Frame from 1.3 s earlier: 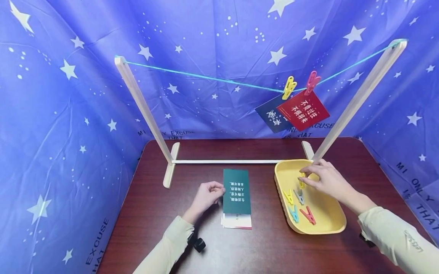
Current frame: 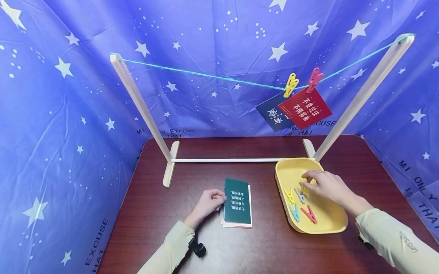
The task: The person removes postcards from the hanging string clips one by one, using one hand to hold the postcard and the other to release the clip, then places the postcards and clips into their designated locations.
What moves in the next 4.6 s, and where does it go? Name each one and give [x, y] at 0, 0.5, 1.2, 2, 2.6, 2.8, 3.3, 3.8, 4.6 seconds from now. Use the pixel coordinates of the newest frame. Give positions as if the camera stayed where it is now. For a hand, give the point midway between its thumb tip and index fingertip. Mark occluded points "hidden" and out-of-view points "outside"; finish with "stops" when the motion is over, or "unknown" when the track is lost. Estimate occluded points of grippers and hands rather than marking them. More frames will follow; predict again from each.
yellow clothespin: [305, 188] [309, 188] [312, 195] [314, 199] stops
left hand: [232, 200] [233, 201] [231, 199] [230, 200] [229, 201] [229, 201] [230, 194] [235, 185] [249, 165]
right hand: [308, 182] [314, 184] [317, 188] [315, 192] [315, 191] [317, 190] [316, 184] [313, 175] [305, 152]

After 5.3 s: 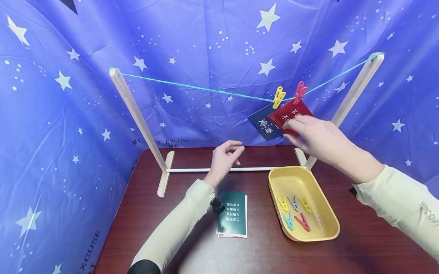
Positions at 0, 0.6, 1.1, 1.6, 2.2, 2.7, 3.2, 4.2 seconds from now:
left hand: [249, 146] [257, 133] [260, 129] [262, 126] [262, 129] [261, 130] [259, 130] [252, 132]
right hand: [293, 134] [291, 93] [286, 90] [285, 90] [286, 91] [289, 94] [291, 96] [292, 89]

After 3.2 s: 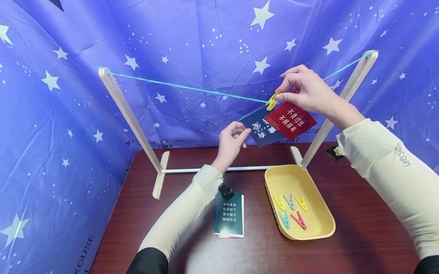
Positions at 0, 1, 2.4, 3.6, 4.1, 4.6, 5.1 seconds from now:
dark blue postcard: [261, 126] [255, 126] [243, 135] [241, 143] [238, 151] [234, 160] [231, 172]
yellow clothespin: [273, 101] [274, 92] [277, 102] [276, 134] [274, 143] [274, 152] [274, 160]
left hand: [255, 130] [247, 132] [236, 140] [232, 148] [228, 154] [225, 159] [223, 166]
right hand: [286, 95] [287, 88] [293, 100] [288, 136] [286, 145] [284, 153] [283, 158]

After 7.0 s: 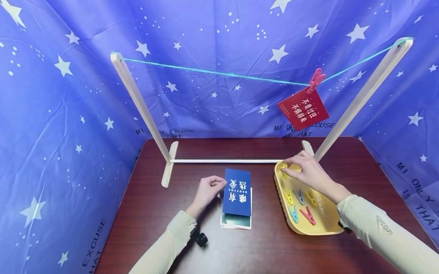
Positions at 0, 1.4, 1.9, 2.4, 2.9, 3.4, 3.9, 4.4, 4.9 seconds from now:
dark blue postcard: [237, 192] [236, 202] [236, 202] [237, 203] [239, 207] stops
yellow clothespin: [284, 170] [284, 181] [284, 181] [284, 184] stops
left hand: [232, 183] [230, 195] [230, 196] [229, 197] [228, 196] [227, 196] [229, 190] [238, 179] [249, 170]
right hand: [290, 168] [288, 178] [288, 177] [288, 178] [289, 179] [290, 179] [293, 176] [291, 167] [290, 160]

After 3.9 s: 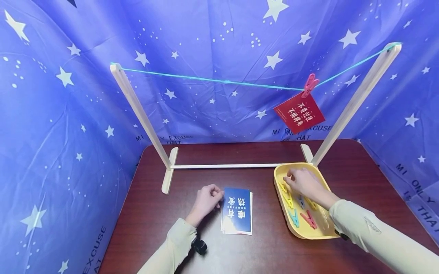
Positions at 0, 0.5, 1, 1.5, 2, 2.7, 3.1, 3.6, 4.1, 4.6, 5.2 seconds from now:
left hand: [228, 194] [237, 183] [247, 174] [256, 160] [269, 140] [281, 126] [285, 122] [290, 119] [290, 121] [290, 123] [286, 124]
right hand: [292, 179] [289, 170] [287, 163] [294, 149] [310, 104] [322, 73] [317, 77] [317, 79] [318, 81] [321, 83] [322, 79]

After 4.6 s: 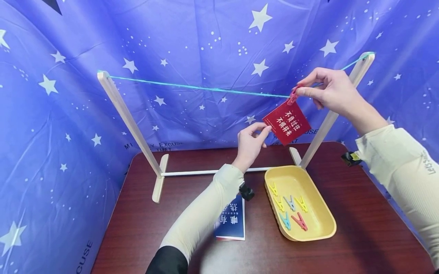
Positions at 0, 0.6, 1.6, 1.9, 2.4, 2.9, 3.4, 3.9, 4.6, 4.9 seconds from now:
red postcard: [287, 122] [284, 122] [279, 127] [276, 128] [270, 132] [265, 137] [266, 145] [264, 152] [257, 161] [254, 164]
pink clothespin: [294, 94] [293, 92] [294, 83] [293, 83] [291, 91] [297, 97] [299, 113] [296, 124] [297, 132] [295, 138]
left hand: [277, 127] [274, 128] [269, 132] [266, 134] [260, 137] [255, 142] [255, 148] [253, 153] [245, 157] [241, 159]
right hand: [304, 89] [306, 85] [309, 78] [308, 78] [306, 87] [312, 97] [314, 114] [308, 123] [305, 129] [302, 133]

